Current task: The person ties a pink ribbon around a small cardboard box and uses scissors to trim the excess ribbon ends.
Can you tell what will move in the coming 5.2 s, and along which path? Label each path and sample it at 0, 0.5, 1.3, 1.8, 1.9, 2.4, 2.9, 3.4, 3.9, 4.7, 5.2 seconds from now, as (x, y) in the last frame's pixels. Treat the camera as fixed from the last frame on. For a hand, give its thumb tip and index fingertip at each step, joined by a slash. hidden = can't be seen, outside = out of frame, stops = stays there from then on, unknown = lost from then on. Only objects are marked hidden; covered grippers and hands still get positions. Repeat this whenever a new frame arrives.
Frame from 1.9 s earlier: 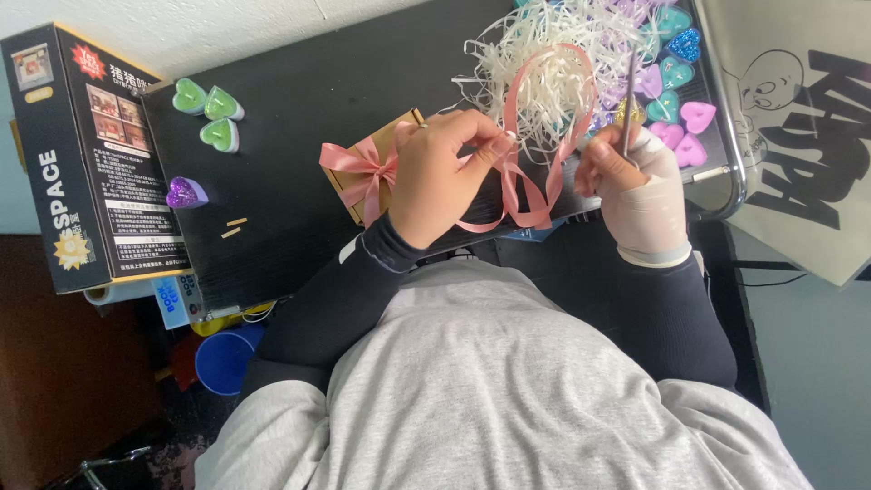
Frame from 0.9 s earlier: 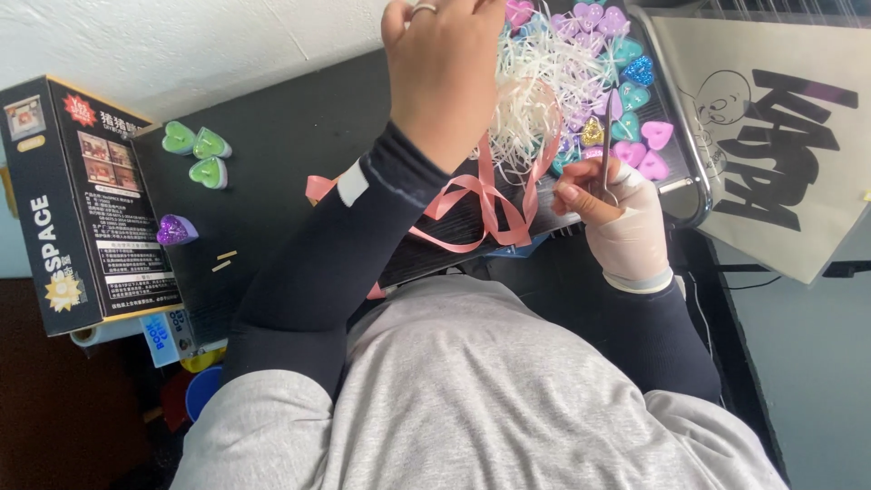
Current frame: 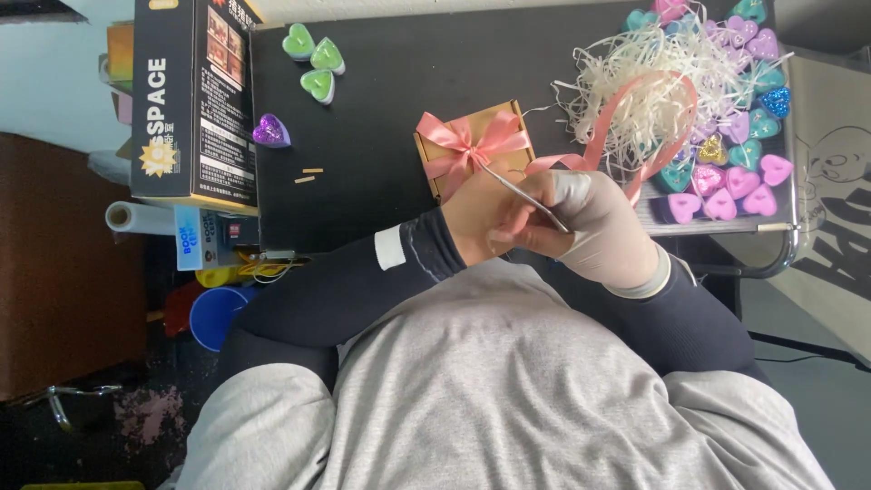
small cardboard box with pink bow: (474, 151) (474, 151) (474, 151) (474, 151) (474, 151) (474, 151) (427, 135) (439, 127) stops
small metal scissors: (524, 197) (542, 139) (497, 236) (502, 211) (503, 210) (554, 196) (631, 155) (490, 227) (476, 219) (481, 205) (480, 202)
long pink satin ribbon: (633, 122) (631, 126) (625, 159) (625, 159) (625, 159) (625, 159) (624, 143) (633, 142) stops
left hand: (536, 216)/(545, 206) (542, 226)/(545, 219) (507, 252)/(513, 240) (510, 210)/(514, 193) (514, 209)/(517, 193) (485, 205)/(484, 101) (443, 188)/(373, 106) (453, 159)/(447, 154) (463, 171)/(457, 161) (460, 154)/(450, 162) (470, 159)/(453, 165)
right hand: (503, 241)/(514, 230) (506, 205)/(547, 193) (498, 270)/(487, 267) (504, 236)/(530, 215) (499, 235)/(512, 209) (533, 242)/(504, 222) (589, 191)/(568, 184) (506, 246)/(483, 285) (485, 229)/(468, 274) (486, 215)/(463, 251) (487, 215)/(463, 252)

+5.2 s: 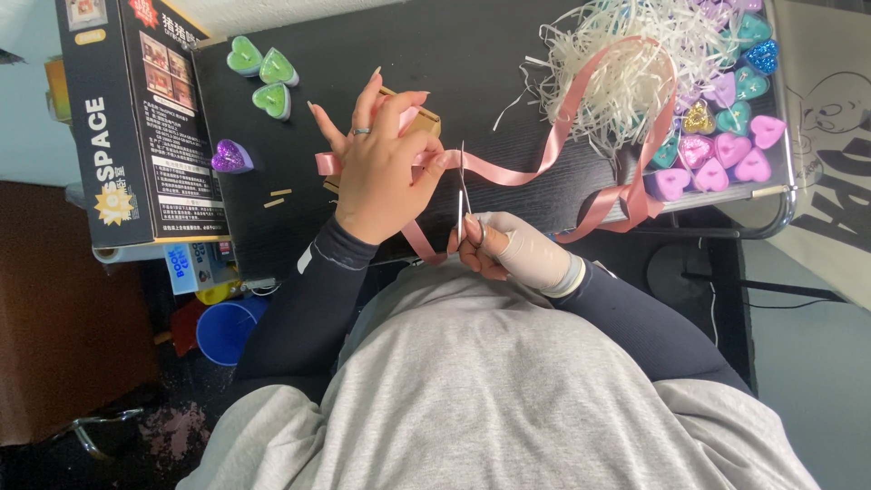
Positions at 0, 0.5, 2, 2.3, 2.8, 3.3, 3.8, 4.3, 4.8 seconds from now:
small metal scissors: (463, 201) (464, 198) (465, 198) (463, 197) (464, 197) (467, 196) (467, 197) (473, 190) (586, 141)
left hand: (448, 157)/(431, 164) (446, 154)/(430, 164) (447, 151)/(429, 164) (444, 149)/(428, 163) (444, 147)/(428, 162) (446, 156)/(434, 170) (449, 159)/(435, 173) (447, 154)/(429, 166) (458, 161)/(443, 133)
right hand: (471, 216)/(452, 254) (481, 213)/(459, 253) (468, 223)/(470, 253) (464, 225)/(475, 251) (464, 224)/(479, 252) (471, 222)/(485, 252) (466, 225)/(485, 248) (473, 220)/(487, 246) (557, 173)/(549, 189)

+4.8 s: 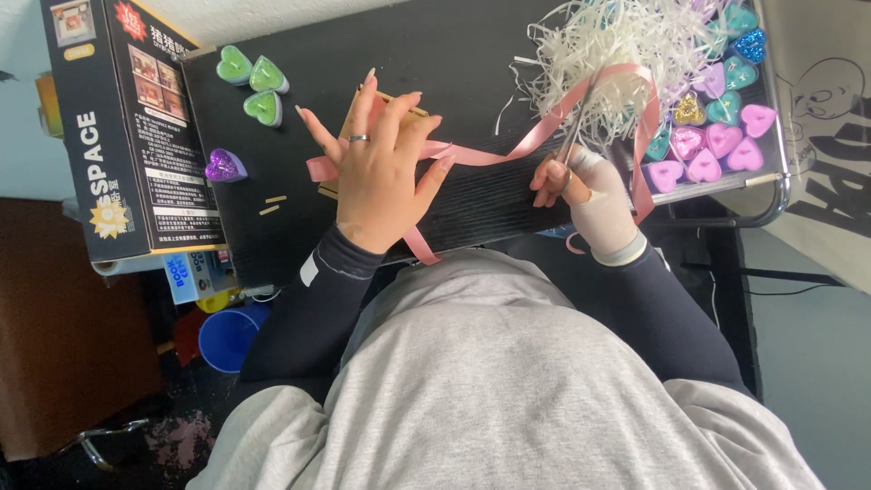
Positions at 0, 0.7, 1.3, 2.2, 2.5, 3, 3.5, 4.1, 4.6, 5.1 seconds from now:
small cardboard box with pink bow: (397, 131) (384, 142) stops
small metal scissors: (576, 133) (425, 169) (479, 199) (460, 241) (465, 235) (463, 233) (456, 230) (449, 227) stops
short pink ribbon piece: hidden (403, 242) (440, 211) (472, 178) (469, 183) (454, 174) stops
left hand: (449, 158)/(433, 131) (383, 238)/(380, 241) (391, 208)/(377, 213) (423, 172)/(413, 158) (411, 174)/(420, 170) (404, 179)/(430, 156) (396, 181)/(430, 159) (398, 198)/(438, 177) (406, 204)/(436, 186) (404, 205)/(436, 184)
right hand: (548, 167)/(541, 183) (418, 207)/(417, 216) (475, 231)/(472, 183) (466, 280)/(484, 281) (468, 277)/(483, 278) (466, 272)/(477, 274) (456, 268)/(465, 271) (454, 268)/(468, 269) (457, 266)/(468, 268) (452, 264)/(474, 272)

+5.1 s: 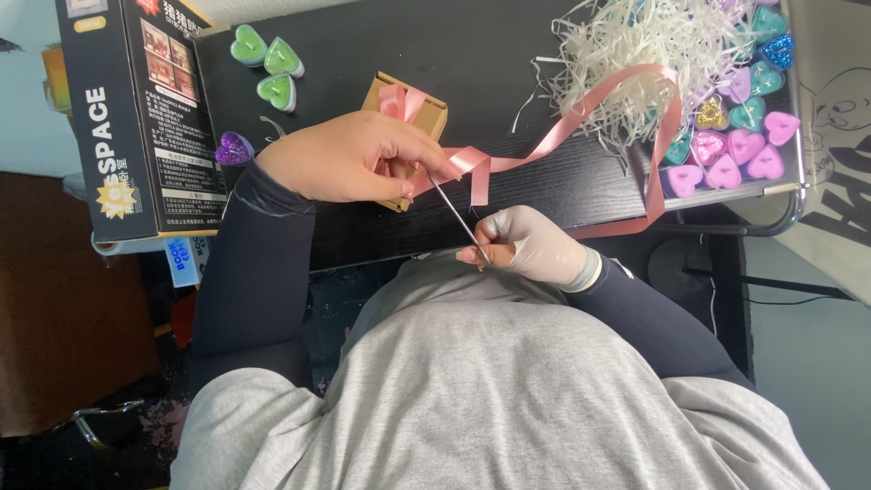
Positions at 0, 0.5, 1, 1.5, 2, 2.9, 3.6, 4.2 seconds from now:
small metal scissors: (459, 218) (459, 218) (460, 218) (462, 217) (459, 219) (492, 211) (558, 136) (560, 144)
short pink ribbon piece: (474, 163) (472, 164) (471, 163) (472, 163) (473, 165) (288, 187) (299, 204) (279, 220)
left hand: (419, 193)/(454, 174) (417, 196)/(454, 174) (414, 198)/(454, 174) (415, 198)/(454, 175) (417, 199)/(456, 177) (270, 236)/(266, 222) (287, 196)/(219, 164) (421, 175)/(390, 106)
right hand: (462, 257)/(484, 266) (466, 257)/(488, 265) (463, 258)/(490, 264) (468, 250)/(488, 260) (470, 251)/(488, 262) (496, 256)/(513, 248) (537, 177)/(512, 184) (530, 181)/(522, 183)

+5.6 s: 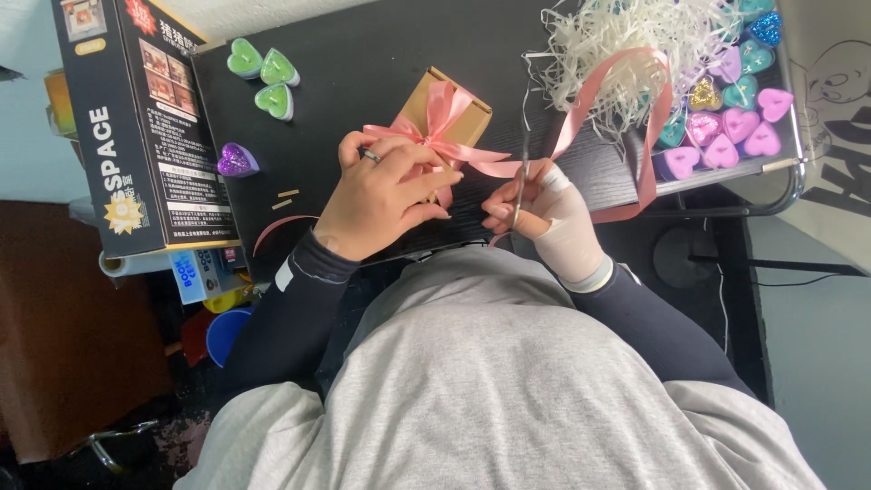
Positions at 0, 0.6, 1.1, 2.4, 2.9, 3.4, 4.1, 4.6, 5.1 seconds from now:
small cardboard box with pink bow: (438, 131) (435, 122) (434, 115) (436, 118) (439, 118) (440, 117) (456, 132) (440, 135) (463, 118)
small metal scissors: (521, 184) (489, 169) (510, 161) (583, 137) (520, 228) (557, 185) (549, 127) (477, 122) (541, 118)
left hand: (446, 213)/(442, 195) (448, 203)/(448, 163) (465, 192)/(469, 170) (466, 183)/(450, 184) (465, 181)/(456, 183) (463, 183)/(452, 183) (462, 225)/(453, 219) (408, 170)/(396, 176) (379, 138)/(361, 100)
right hand: (501, 208)/(518, 184) (471, 192)/(495, 161) (484, 181)/(501, 151) (525, 175)/(533, 170) (528, 267)/(559, 257) (517, 200)/(539, 181) (508, 141)/(547, 116) (467, 145)/(500, 102) (499, 139)/(538, 101)

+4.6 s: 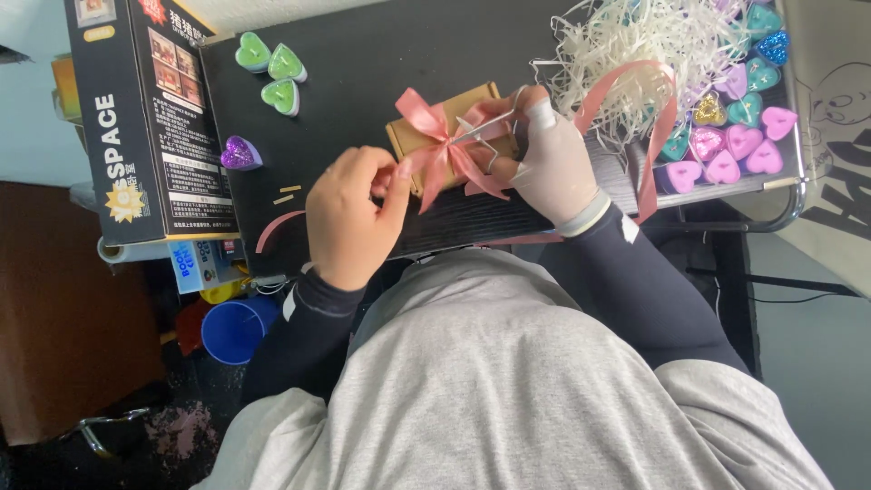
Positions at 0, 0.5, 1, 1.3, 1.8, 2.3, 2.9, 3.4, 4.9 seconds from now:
small cardboard box with pink bow: (449, 139) (472, 124) (481, 129) (498, 142) (485, 132) (488, 131) (488, 133) (499, 146) (493, 157)
small metal scissors: (487, 128) (551, 126) (518, 130) (583, 113) (476, 123) (483, 127) (478, 133) (572, 128) (489, 120)
left hand: (418, 172)/(405, 179) (388, 140)/(372, 102) (415, 122)/(402, 100) (420, 138)/(409, 100) (438, 157)/(408, 117) (453, 186)/(426, 151) (456, 189)/(432, 151) (454, 194)/(466, 179) (434, 131)/(429, 98)
right hand: (475, 150)/(511, 109) (508, 146)/(549, 109) (520, 172)/(536, 101) (536, 136)/(571, 103) (454, 149)/(470, 126) (460, 166)/(469, 127) (464, 170)/(472, 140) (525, 182)/(526, 180) (471, 151)/(484, 117)

